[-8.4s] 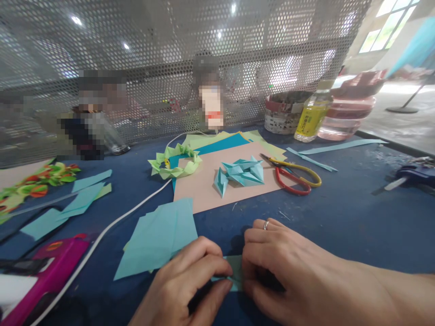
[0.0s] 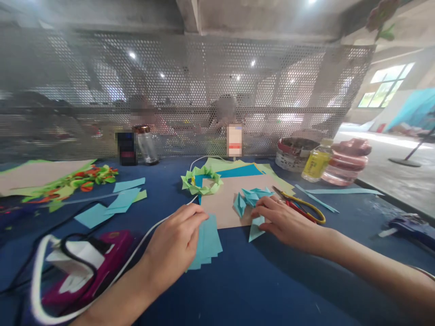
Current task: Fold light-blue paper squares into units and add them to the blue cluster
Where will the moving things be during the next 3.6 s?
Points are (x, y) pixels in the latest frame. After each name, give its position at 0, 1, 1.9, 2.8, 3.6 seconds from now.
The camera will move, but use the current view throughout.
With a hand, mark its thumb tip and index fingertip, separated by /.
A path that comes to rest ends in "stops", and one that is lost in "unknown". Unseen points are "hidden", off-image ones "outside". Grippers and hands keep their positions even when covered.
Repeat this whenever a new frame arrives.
light-blue paper square: (198, 244) (193, 267) (237, 266) (248, 261) (245, 257)
left hand: (195, 220)/(210, 218) (195, 233)/(195, 232) (231, 235)/(216, 238) (230, 264)/(247, 267) (225, 262)/(235, 249)
right hand: (261, 224)/(250, 221) (262, 231)/(244, 232) (269, 279)/(246, 257) (274, 260)/(266, 279) (260, 254)/(267, 263)

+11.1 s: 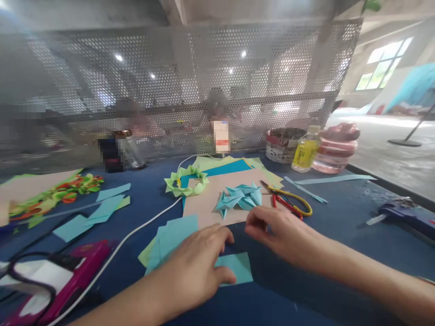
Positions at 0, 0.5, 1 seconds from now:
light-blue paper square: (232, 269) (234, 270) (223, 274)
right hand: (248, 227)/(250, 229) (280, 207)/(279, 197) (280, 203)/(281, 194)

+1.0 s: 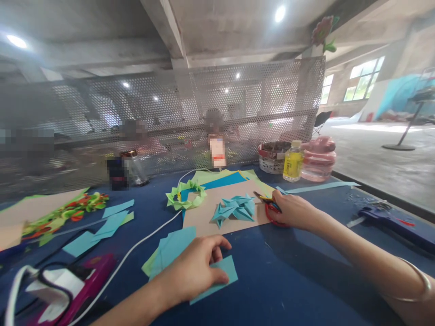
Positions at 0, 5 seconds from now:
light-blue paper square: (217, 278) (205, 259)
red and yellow handled scissors: (273, 208) (241, 254)
left hand: (228, 279)/(232, 253) (217, 239)/(218, 247)
right hand: (270, 210)/(271, 202) (237, 259)/(240, 259)

